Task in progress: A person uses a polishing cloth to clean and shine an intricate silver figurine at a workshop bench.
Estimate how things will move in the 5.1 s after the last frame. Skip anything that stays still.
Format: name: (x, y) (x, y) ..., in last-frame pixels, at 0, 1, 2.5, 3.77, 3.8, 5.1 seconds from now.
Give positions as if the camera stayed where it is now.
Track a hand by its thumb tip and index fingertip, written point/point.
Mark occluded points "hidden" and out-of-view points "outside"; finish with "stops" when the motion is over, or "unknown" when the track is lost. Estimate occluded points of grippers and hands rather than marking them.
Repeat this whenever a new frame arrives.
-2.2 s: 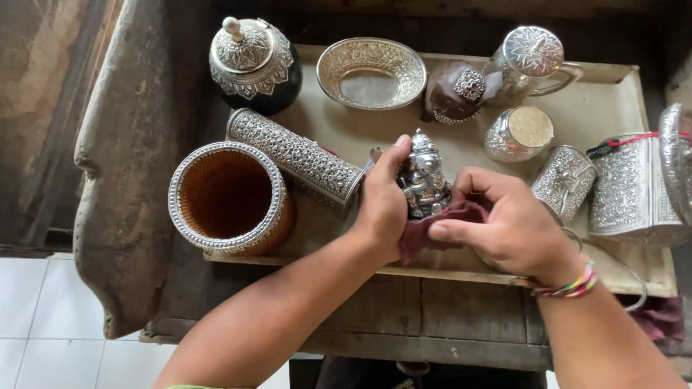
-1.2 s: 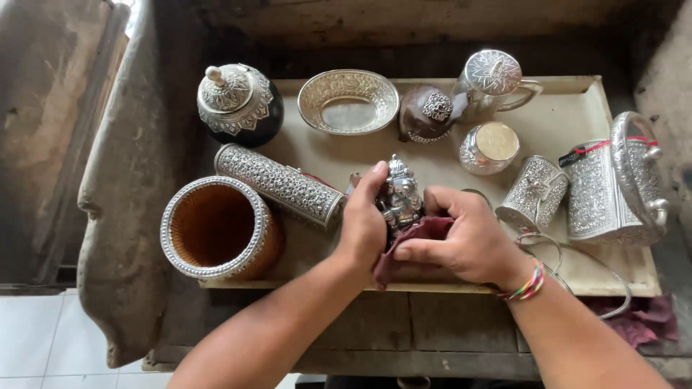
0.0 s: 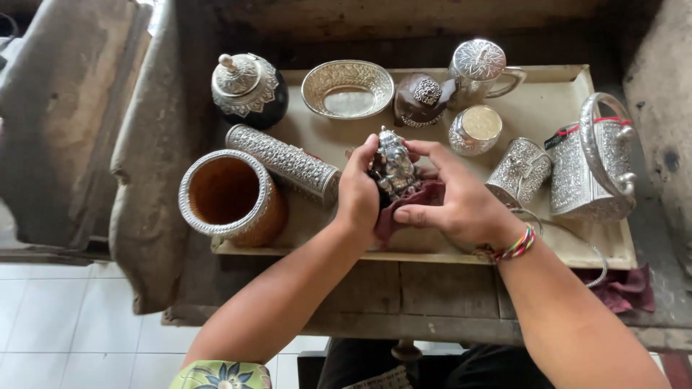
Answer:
silver Ganesha figurine: (395, 168) (427, 157) (427, 223) (428, 222) (424, 223) (413, 252)
maroon polishing cloth: (402, 207) (424, 211) (422, 286) (414, 281) (413, 283) (402, 325)
left hand: (374, 134)/(402, 144) (403, 157)/(400, 137) (412, 327)/(382, 323) (395, 228)/(390, 186) (392, 226)/(388, 185) (392, 246)/(373, 201)
right hand: (396, 215)/(402, 143) (422, 198)/(425, 119) (412, 276)/(420, 183) (403, 274)/(442, 182) (403, 275)/(441, 183) (391, 343)/(433, 216)

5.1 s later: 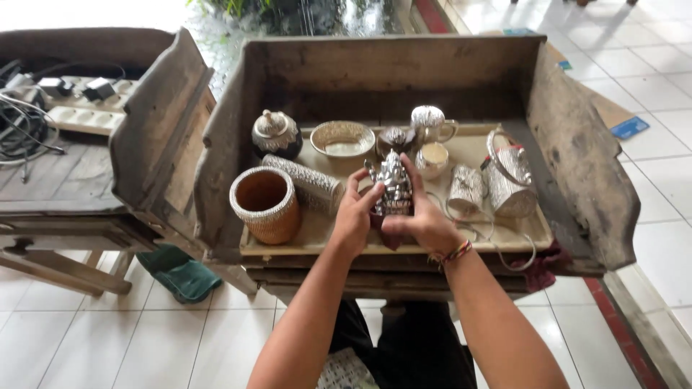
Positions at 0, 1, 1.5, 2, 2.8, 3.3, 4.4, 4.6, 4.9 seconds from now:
silver Ganesha figurine: (394, 187) (385, 179) (390, 185) (396, 191) (403, 245) (407, 267) (405, 263) (393, 263) (391, 261)
maroon polishing cloth: (387, 229) (380, 203) (384, 218) (388, 227) (403, 282) (401, 303) (392, 297) (381, 298) (383, 298)
left hand: (380, 184)/(367, 168) (373, 185)/(363, 165) (372, 181)/(367, 169) (379, 184)/(381, 178) (383, 246)/(367, 209) (381, 253)/(400, 253) (375, 250)/(397, 255) (365, 246)/(383, 248) (361, 247)/(382, 250)
right hand: (380, 236)/(404, 159) (388, 205)/(386, 190) (381, 210)/(399, 171) (378, 217)/(388, 180) (401, 272)/(409, 220) (401, 293)/(413, 241) (394, 294)/(410, 233) (399, 308)/(403, 232) (393, 308)/(403, 232)

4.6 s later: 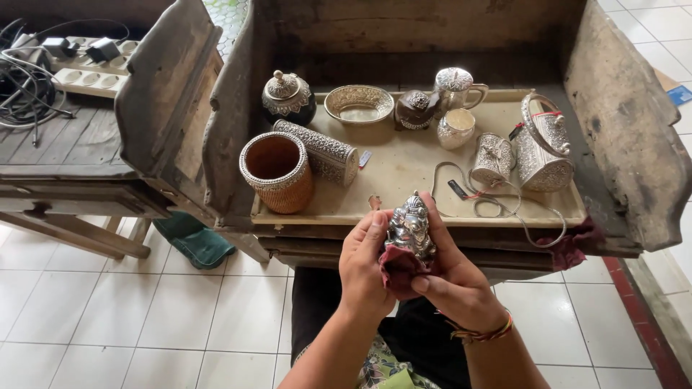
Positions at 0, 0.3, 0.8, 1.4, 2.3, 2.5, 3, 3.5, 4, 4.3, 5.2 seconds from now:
silver Ganesha figurine: (411, 232) (409, 230) (415, 233) (416, 235) (416, 240) (416, 245) (419, 238) (415, 237) (413, 236) (428, 240) (435, 248)
maroon polishing cloth: (398, 268) (399, 268) (398, 264) (402, 265) (405, 272) (409, 276) (410, 267) (408, 265) (402, 264) (411, 266) (409, 235)
left hand: (381, 214)/(401, 217) (377, 215)/(399, 218) (384, 217)/(403, 224) (387, 220)/(408, 229) (391, 225)/(407, 234) (394, 228)/(414, 228) (397, 216)/(404, 235) (394, 215)/(403, 232) (390, 218)/(402, 235) (405, 226)/(419, 227) (419, 249)/(429, 229)
right hand: (417, 280)/(423, 200) (410, 279)/(423, 200) (409, 278)/(426, 203) (420, 269)/(426, 205) (432, 269)/(425, 209) (429, 276)/(426, 215) (432, 262)/(435, 212) (425, 260)/(427, 208) (422, 262)/(421, 208) (413, 267)/(433, 214) (437, 240)/(440, 219)

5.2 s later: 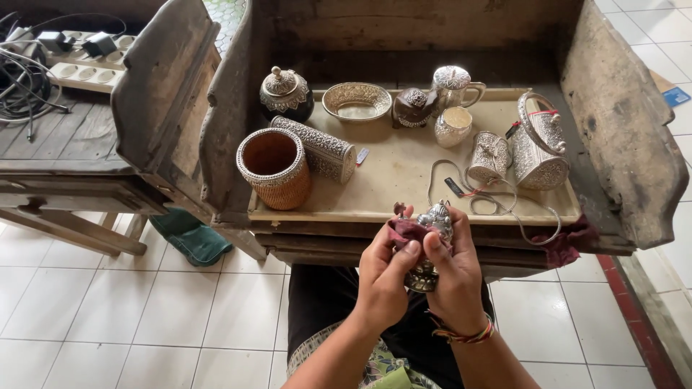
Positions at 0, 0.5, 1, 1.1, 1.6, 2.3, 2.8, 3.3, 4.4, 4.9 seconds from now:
silver Ganesha figurine: (430, 244) (425, 256) (426, 255) (424, 257) (437, 248) (433, 238) (434, 238) (435, 243) (435, 252) (429, 256)
maroon polishing cloth: (404, 231) (392, 231) (398, 228) (396, 229) (402, 247) (373, 241) (415, 243) (415, 251) (420, 272) (430, 273)
left hand: (414, 245)/(425, 225) (420, 237)/(418, 239) (423, 243)/(424, 222) (419, 245)/(421, 217) (425, 269)/(429, 245) (375, 258)/(383, 233) (418, 254)/(412, 225) (408, 246)/(411, 246) (419, 260)/(424, 244) (427, 272)/(413, 250)
right hand: (432, 236)/(435, 216) (456, 241)/(427, 225) (458, 234)/(434, 220) (453, 240)/(431, 223) (471, 225)/(446, 211) (469, 216)/(435, 212) (468, 215)/(440, 205) (469, 219)/(437, 204) (468, 223)/(420, 213) (461, 230)/(407, 222)

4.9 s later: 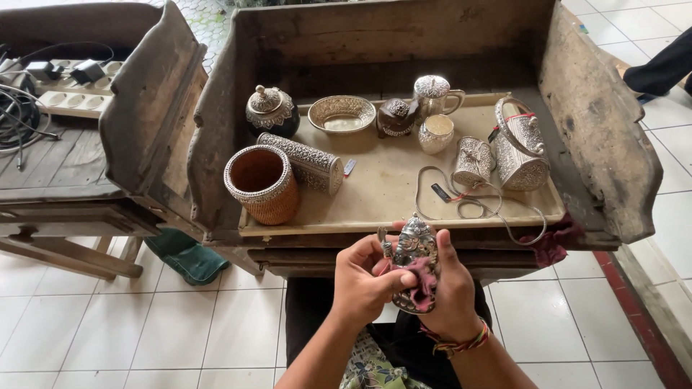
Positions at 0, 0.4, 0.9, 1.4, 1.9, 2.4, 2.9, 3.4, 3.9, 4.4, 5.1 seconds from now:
silver Ganesha figurine: (416, 261) (418, 262) (424, 262) (420, 262) (412, 259) (419, 257) (425, 261) (415, 258) (423, 256) (427, 248) (420, 255)
maroon polishing cloth: (416, 279) (417, 278) (421, 286) (416, 288) (436, 293) (425, 284) (415, 289) (437, 295) (442, 293) (429, 281) (436, 299)
left hand: (412, 278)/(399, 256) (412, 273)/(401, 262) (414, 281)/(411, 265) (409, 283)/(403, 264) (416, 292)/(407, 252) (411, 279)/(393, 275) (408, 278)/(401, 265) (421, 296)/(409, 252) (430, 290)/(422, 247) (419, 266)/(399, 273) (425, 289)/(409, 255)
right hand: (446, 234)/(394, 230) (448, 232)/(393, 225) (453, 227)/(398, 222) (447, 229)/(397, 223) (440, 231)/(392, 225) (446, 224)/(395, 223) (449, 224)/(393, 225) (442, 227)/(396, 224) (452, 225)/(402, 221) (459, 221)/(409, 215) (450, 227)/(397, 222)

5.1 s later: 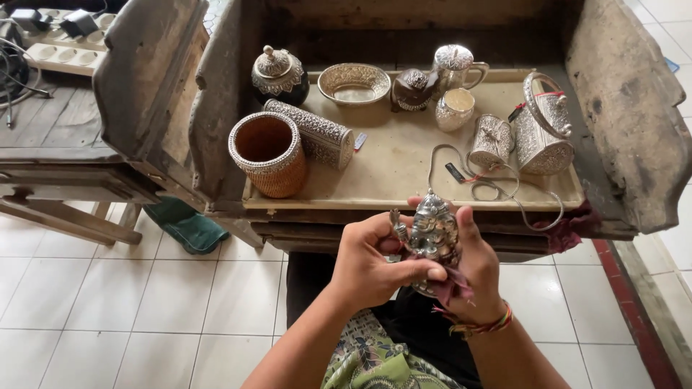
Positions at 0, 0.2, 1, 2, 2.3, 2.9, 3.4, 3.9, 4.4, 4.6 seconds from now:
silver Ganesha figurine: (434, 240) (441, 243) (429, 211) (426, 133) (420, 118) (425, 122) (415, 131) (419, 124) stops
maroon polishing cloth: (451, 286) (426, 276) (437, 242) (419, 152) (430, 141) (426, 146) (421, 159) (422, 154) (426, 156) (429, 151)
left hand: (441, 276)/(424, 239) (422, 260)/(419, 250) (424, 226)/(406, 223) (418, 143)/(410, 153) (419, 132)/(403, 130) (424, 138)/(416, 136) (419, 152)/(410, 139) (427, 145)/(418, 137) (426, 146)/(417, 136) (430, 141)/(420, 131)
right hand: (469, 212)/(411, 204) (472, 210)/(412, 207) (457, 178)/(407, 178) (448, 94)/(409, 109) (439, 80)/(399, 99) (448, 87)/(405, 104) (425, 108)/(409, 120) (432, 98)/(405, 115) stops

